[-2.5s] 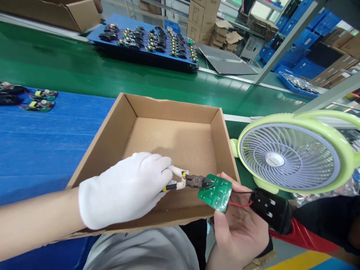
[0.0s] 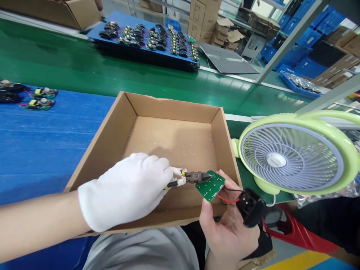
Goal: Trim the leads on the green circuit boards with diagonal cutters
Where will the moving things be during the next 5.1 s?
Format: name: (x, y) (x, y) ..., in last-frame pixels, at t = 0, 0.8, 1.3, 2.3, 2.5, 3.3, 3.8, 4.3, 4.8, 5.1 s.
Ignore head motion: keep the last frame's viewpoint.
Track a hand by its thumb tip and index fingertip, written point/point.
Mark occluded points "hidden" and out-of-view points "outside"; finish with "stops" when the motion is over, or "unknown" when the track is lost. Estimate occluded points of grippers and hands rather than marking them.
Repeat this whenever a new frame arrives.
green circuit board wired to a black plug housing: (210, 185) (212, 187) (213, 187) (216, 190) (216, 189) (214, 192) stops
right hand: (202, 197)/(222, 181) (206, 194)/(222, 182) (206, 196)/(224, 182) (210, 199)/(235, 181) (210, 198)/(233, 182) (209, 203)/(230, 184) (208, 202)/(231, 184) (207, 204)/(233, 185) (208, 202)/(233, 182) (211, 198)/(229, 180)

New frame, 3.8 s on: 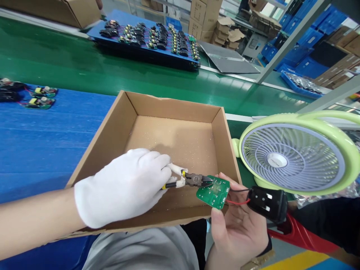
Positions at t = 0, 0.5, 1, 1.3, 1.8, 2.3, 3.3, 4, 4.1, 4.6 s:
green circuit board wired to a black plug housing: (214, 192) (213, 193) (213, 192) (213, 191) (213, 189) (211, 188) (212, 187) (210, 185) (209, 183) (210, 188)
left hand: (158, 172)/(161, 182) (156, 172)/(158, 185) (157, 171)/(158, 186) (158, 171)/(158, 185) (156, 169)/(155, 184) (156, 171)/(155, 186) (171, 174)/(172, 180) (167, 175)/(167, 184) (167, 175)/(167, 185) (163, 177)/(161, 190)
right hand: (209, 202)/(232, 184) (207, 204)/(233, 185) (209, 201)/(234, 182) (211, 198)/(230, 180) (211, 196)/(231, 179) (207, 196)/(224, 181) (204, 198)/(223, 179) (201, 194)/(216, 182) (199, 192)/(215, 182) (204, 193)/(219, 184)

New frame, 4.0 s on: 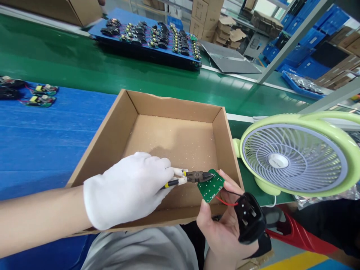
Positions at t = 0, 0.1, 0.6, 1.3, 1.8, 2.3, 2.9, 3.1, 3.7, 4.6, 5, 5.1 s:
green circuit board wired to a black plug housing: (211, 185) (210, 184) (211, 188) (210, 189) (212, 194) (211, 191) (209, 190) stops
left hand: (168, 174)/(168, 184) (168, 174)/(167, 185) (164, 177)/(162, 189) (156, 178)/(158, 189) (157, 175)/(161, 187) (160, 172)/(160, 188) (157, 175)/(157, 189) (159, 174)/(159, 186) (163, 176)/(163, 187) (158, 174)/(161, 185) stops
right hand: (202, 194)/(218, 182) (200, 192)/(216, 182) (205, 194)/(220, 184) (202, 200)/(220, 188) (200, 207)/(225, 193) (192, 205)/(224, 191) (197, 197)/(221, 191) (197, 195)/(221, 189) (182, 202)/(222, 188) (196, 191)/(224, 190) (196, 191)/(222, 189) (196, 191)/(220, 189)

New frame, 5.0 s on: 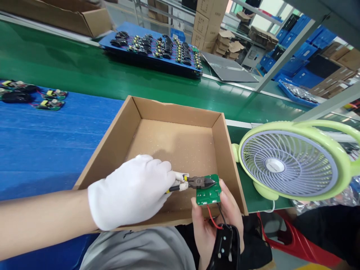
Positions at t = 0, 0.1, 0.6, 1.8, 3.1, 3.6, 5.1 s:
right hand: (196, 194)/(221, 190) (196, 194)/(220, 190) (197, 195)/(219, 191) (197, 195)/(220, 189) (177, 209)/(218, 189) (194, 199)/(218, 191) (195, 195)/(217, 192)

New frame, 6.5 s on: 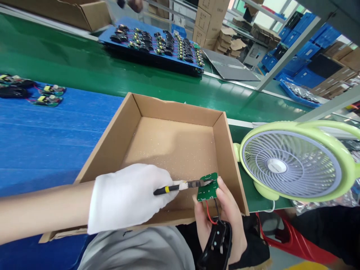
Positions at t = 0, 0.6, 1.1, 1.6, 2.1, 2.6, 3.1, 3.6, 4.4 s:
diagonal cutters with black and yellow handles: (183, 185) (186, 180) (186, 180) (186, 181) (187, 179) (187, 180) (189, 180) (190, 181) (187, 179)
left hand: (169, 182)/(154, 199) (161, 179)/(160, 186) (160, 176)/(160, 186) (158, 178)/(161, 189) (160, 176)/(161, 185) (163, 174)/(163, 186) (163, 175)/(162, 188) (168, 173)/(163, 189) (161, 176)/(160, 186)
right hand: (198, 190)/(217, 186) (199, 193)/(216, 189) (199, 195)/(216, 190) (198, 193)/(218, 190) (197, 196)/(217, 190) (202, 205)/(212, 193) (201, 207)/(214, 199) (204, 203)/(219, 199) (195, 195)/(219, 189)

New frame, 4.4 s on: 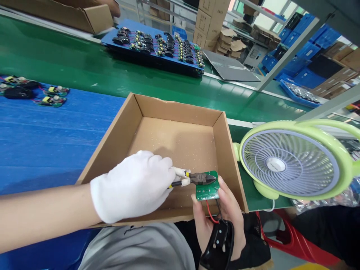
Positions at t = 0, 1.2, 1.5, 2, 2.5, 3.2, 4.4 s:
left hand: (161, 174)/(161, 184) (163, 171)/(169, 176) (161, 173)/(168, 179) (163, 173)/(168, 180) (163, 174)/(168, 180) (162, 181)/(165, 188) (168, 180)/(170, 185)

